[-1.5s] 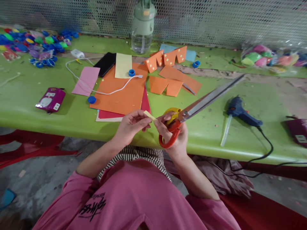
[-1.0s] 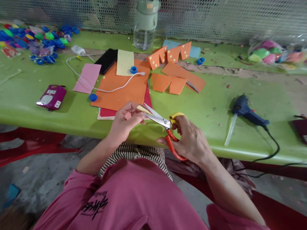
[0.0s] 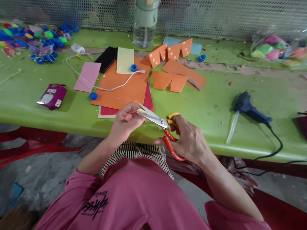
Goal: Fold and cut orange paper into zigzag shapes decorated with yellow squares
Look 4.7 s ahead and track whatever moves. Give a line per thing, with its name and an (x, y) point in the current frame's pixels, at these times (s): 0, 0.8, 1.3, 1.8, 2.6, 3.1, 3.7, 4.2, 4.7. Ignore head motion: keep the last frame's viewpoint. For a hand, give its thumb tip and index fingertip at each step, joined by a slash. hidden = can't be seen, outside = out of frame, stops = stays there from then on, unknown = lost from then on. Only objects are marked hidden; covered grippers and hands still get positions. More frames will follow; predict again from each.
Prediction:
red and yellow handled scissors: (164, 123) (164, 125) (165, 122) (164, 123) (163, 123) (178, 118) (170, 109) (168, 107) (176, 109)
small yellow paper strip: (142, 111) (142, 111) (143, 110) (142, 111) (141, 111) (146, 111) (153, 126) (156, 128) (155, 114)
left hand: (146, 116)/(141, 115) (148, 116)/(142, 116) (146, 113)/(140, 114) (147, 113)/(141, 114) (147, 113)/(140, 115) (148, 111)/(142, 115) (148, 117)/(150, 119) (157, 130)/(153, 129) (156, 116)/(151, 120)
right hand: (155, 134)/(169, 126) (155, 136)/(172, 131) (157, 135)/(168, 124) (156, 134)/(167, 125) (156, 135)/(174, 132) (162, 130)/(168, 125) (154, 127)/(164, 119) (153, 124)/(162, 118) (154, 121)/(164, 116)

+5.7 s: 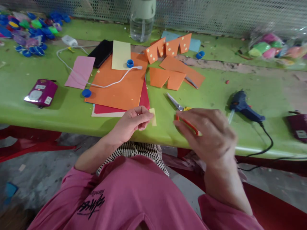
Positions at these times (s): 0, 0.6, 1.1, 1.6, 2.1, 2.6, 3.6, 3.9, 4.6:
small yellow paper strip: (153, 117) (156, 123) (156, 123) (156, 123) (157, 122) (155, 122) (154, 121) (156, 126) (155, 124)
left hand: (155, 114)/(145, 120) (158, 122)/(154, 124) (156, 124)/(153, 125) (157, 126)/(156, 126) (157, 125)/(156, 125) (154, 120)/(153, 122) (153, 118)/(147, 122) (157, 123)/(151, 126) (158, 124)/(153, 124)
right hand: (179, 121)/(174, 113) (160, 130)/(155, 129) (157, 125)/(162, 125) (156, 125)/(162, 126) (159, 124)/(157, 122) (159, 124)/(159, 121) (163, 120)/(158, 121) (161, 125)/(155, 126) (159, 125)/(158, 124)

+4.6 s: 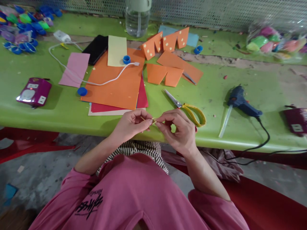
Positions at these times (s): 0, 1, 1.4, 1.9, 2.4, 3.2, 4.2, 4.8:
left hand: (156, 121)/(151, 121) (151, 123)/(149, 122) (152, 123)/(149, 123) (153, 125)/(152, 121) (151, 125)/(154, 122) (150, 125)/(151, 116) (153, 119)/(150, 121) (154, 122)/(151, 122)

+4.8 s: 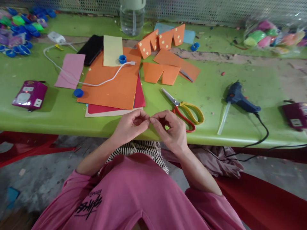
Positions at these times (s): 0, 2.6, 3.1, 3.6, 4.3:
red and yellow handled scissors: (178, 105) hidden hidden (161, 142) (162, 143)
small yellow paper strip: (149, 120) (145, 111) (146, 115) (144, 117) (144, 119)
left hand: (152, 122)/(148, 121) (143, 109)/(145, 108) (144, 114)/(146, 110) (146, 119)/(146, 116) (145, 121)/(142, 123)

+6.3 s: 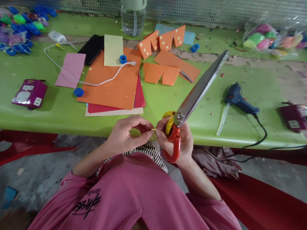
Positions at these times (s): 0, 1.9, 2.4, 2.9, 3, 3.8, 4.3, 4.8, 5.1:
red and yellow handled scissors: (178, 119) (168, 147) (173, 148) (177, 149) (172, 140) (152, 126) stops
small yellow paper strip: (154, 130) (141, 118) (143, 127) (143, 126) (140, 117) (130, 108) (131, 108) stops
left hand: (153, 132)/(151, 130) (142, 119)/(139, 120) (142, 127)/(140, 126) (143, 126)/(140, 126) (140, 117)/(137, 119) (136, 110)/(134, 112) stops
right hand: (151, 131)/(163, 123) (178, 159)/(165, 160) unknown

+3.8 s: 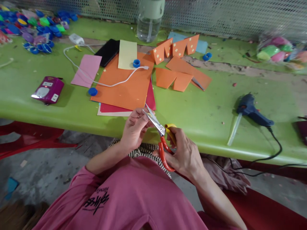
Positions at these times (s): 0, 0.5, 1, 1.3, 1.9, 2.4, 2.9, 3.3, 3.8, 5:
red and yellow handled scissors: (162, 131) (162, 131) (163, 131) (163, 130) (202, 128) (174, 131) (205, 126) (182, 128) (169, 131) (165, 132)
small yellow paper strip: (144, 112) (145, 111) (146, 111) (147, 110) (167, 130) (171, 130) (176, 131) (166, 122) (152, 114) (148, 114)
left hand: (151, 114)/(147, 115) (152, 113)/(147, 115) (152, 113)/(148, 115) (153, 112)/(148, 115) (168, 130)/(163, 130) (165, 136)/(166, 137) (177, 134)/(169, 130) (168, 120)/(161, 121) (157, 116)/(151, 115) (153, 116)/(149, 115)
right hand: (156, 146)/(163, 128) (156, 144)/(163, 130) (157, 143)/(164, 130) (157, 142)/(164, 130) (172, 136)/(183, 128) (172, 142)/(179, 132) (174, 132)/(190, 127) (167, 140)/(182, 129) (162, 142)/(172, 130) (156, 144)/(166, 131)

